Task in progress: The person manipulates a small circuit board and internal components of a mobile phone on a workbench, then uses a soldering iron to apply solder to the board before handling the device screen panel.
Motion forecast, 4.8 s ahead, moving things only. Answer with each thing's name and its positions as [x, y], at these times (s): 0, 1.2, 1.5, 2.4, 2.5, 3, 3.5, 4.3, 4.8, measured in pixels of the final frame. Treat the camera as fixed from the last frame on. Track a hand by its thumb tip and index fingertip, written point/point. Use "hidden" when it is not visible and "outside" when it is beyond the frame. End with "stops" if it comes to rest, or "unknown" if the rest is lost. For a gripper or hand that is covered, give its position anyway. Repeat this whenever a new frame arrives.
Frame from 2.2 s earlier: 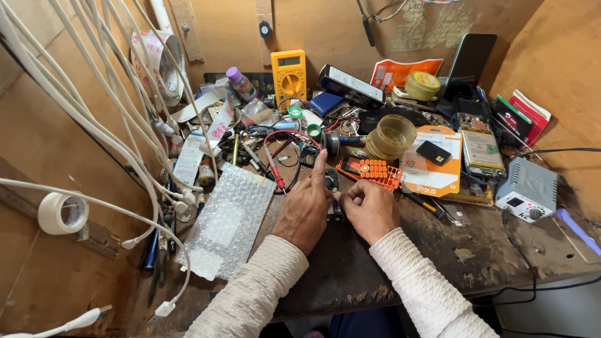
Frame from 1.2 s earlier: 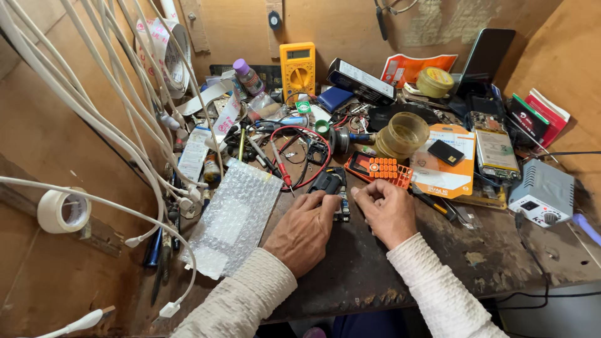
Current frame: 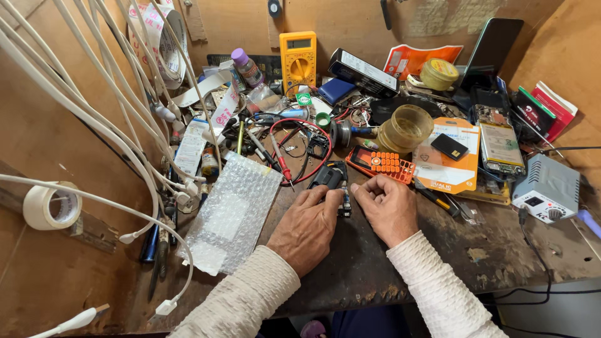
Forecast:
purple soldering iron: [590, 223] [590, 223] [590, 223] [590, 223] [590, 223] [590, 223] outside outside [408, 174]
left hand: [324, 218]/[339, 196] [327, 221]/[338, 197] [330, 218]/[338, 201] [329, 220]/[342, 197] [326, 221]/[342, 196] [374, 191]/[397, 140] outside outside [415, 161]/[427, 178]
right hand: [354, 187]/[364, 195] [354, 185]/[362, 197] [357, 185]/[363, 196] [372, 191]/[372, 200] [373, 192]/[373, 201] [440, 175]/[458, 165] outside outside [421, 231]/[435, 193]

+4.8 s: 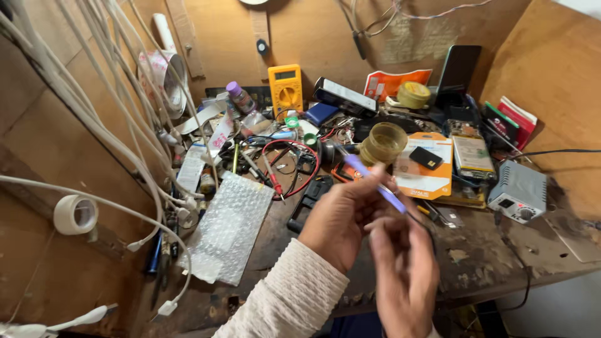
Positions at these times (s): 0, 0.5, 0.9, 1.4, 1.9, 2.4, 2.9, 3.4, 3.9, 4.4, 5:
purple soldering iron: [376, 184] [400, 205] [373, 207] [373, 204] [374, 206] [377, 206] stops
black phone housing: [308, 202] [308, 202] [308, 202] [308, 202] [313, 194] [313, 192] [314, 192] [315, 191] [313, 192] [311, 190] [316, 193]
left hand: [376, 171]/[389, 186] [344, 227]/[346, 222] [320, 221]/[298, 191] [317, 216]/[292, 189] [317, 215]/[306, 200] [336, 239]/[316, 225] [331, 234]/[318, 223] [329, 238]/[316, 226] [318, 231]/[316, 221] [323, 229]/[316, 227] [327, 209]/[291, 188]
right hand: [381, 228]/[392, 196] [392, 205]/[392, 189] [370, 198]/[363, 191] [362, 197]/[357, 185] [362, 198]/[358, 187] [365, 197]/[360, 187] stops

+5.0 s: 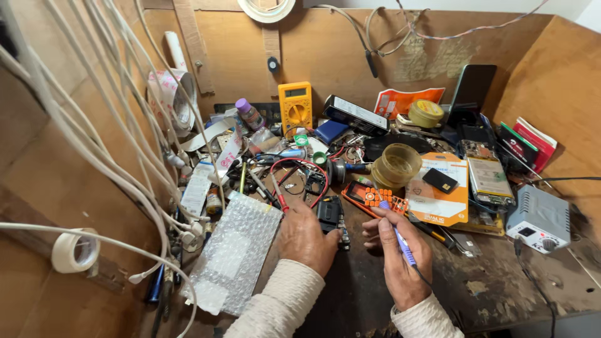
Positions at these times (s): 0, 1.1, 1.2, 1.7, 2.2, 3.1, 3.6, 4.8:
left hand: [339, 233]/[301, 210] [323, 216]/[318, 219] [323, 217]/[319, 221] [325, 216]/[320, 221] [325, 217]/[318, 221] [326, 218]/[319, 222] [325, 218]/[317, 221] [322, 218]/[313, 220]

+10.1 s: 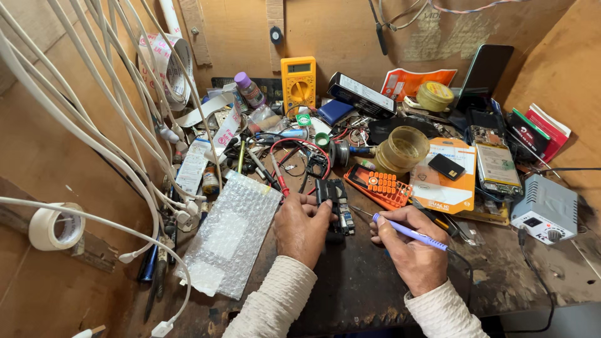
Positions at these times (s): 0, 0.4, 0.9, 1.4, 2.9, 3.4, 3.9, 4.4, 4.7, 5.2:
purple soldering iron: [408, 232] [408, 232] [408, 231] [409, 231] [413, 231] [413, 230] [417, 230] [484, 240] [488, 251] [482, 257]
right hand: [380, 220]/[380, 218] [381, 221]/[380, 218] [381, 220]/[380, 217] [381, 220]/[381, 217] [386, 219]/[385, 216] [387, 218]/[385, 216] [394, 215]/[391, 211] [458, 216]/[455, 210] [458, 234]/[455, 230] [452, 238]/[450, 239]

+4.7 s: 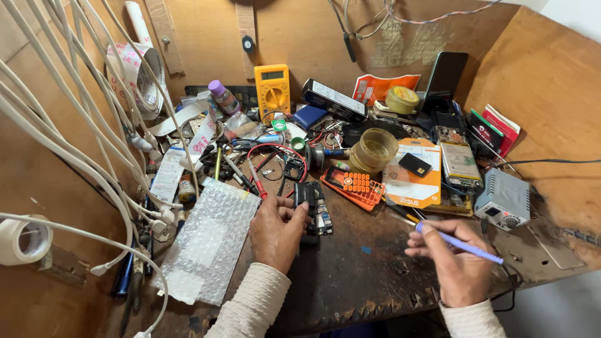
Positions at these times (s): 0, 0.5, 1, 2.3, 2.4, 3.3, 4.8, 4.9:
purple soldering iron: [454, 241] [450, 247] [449, 248] [451, 241] [463, 242] [444, 255] [447, 255] [449, 256]
right hand: [428, 227]/[425, 224] [423, 232]/[421, 233] [422, 231]/[421, 232] [438, 226]/[427, 228] [441, 226]/[433, 225] [415, 238]/[416, 232] [420, 236]/[419, 233] [424, 237]/[422, 233]

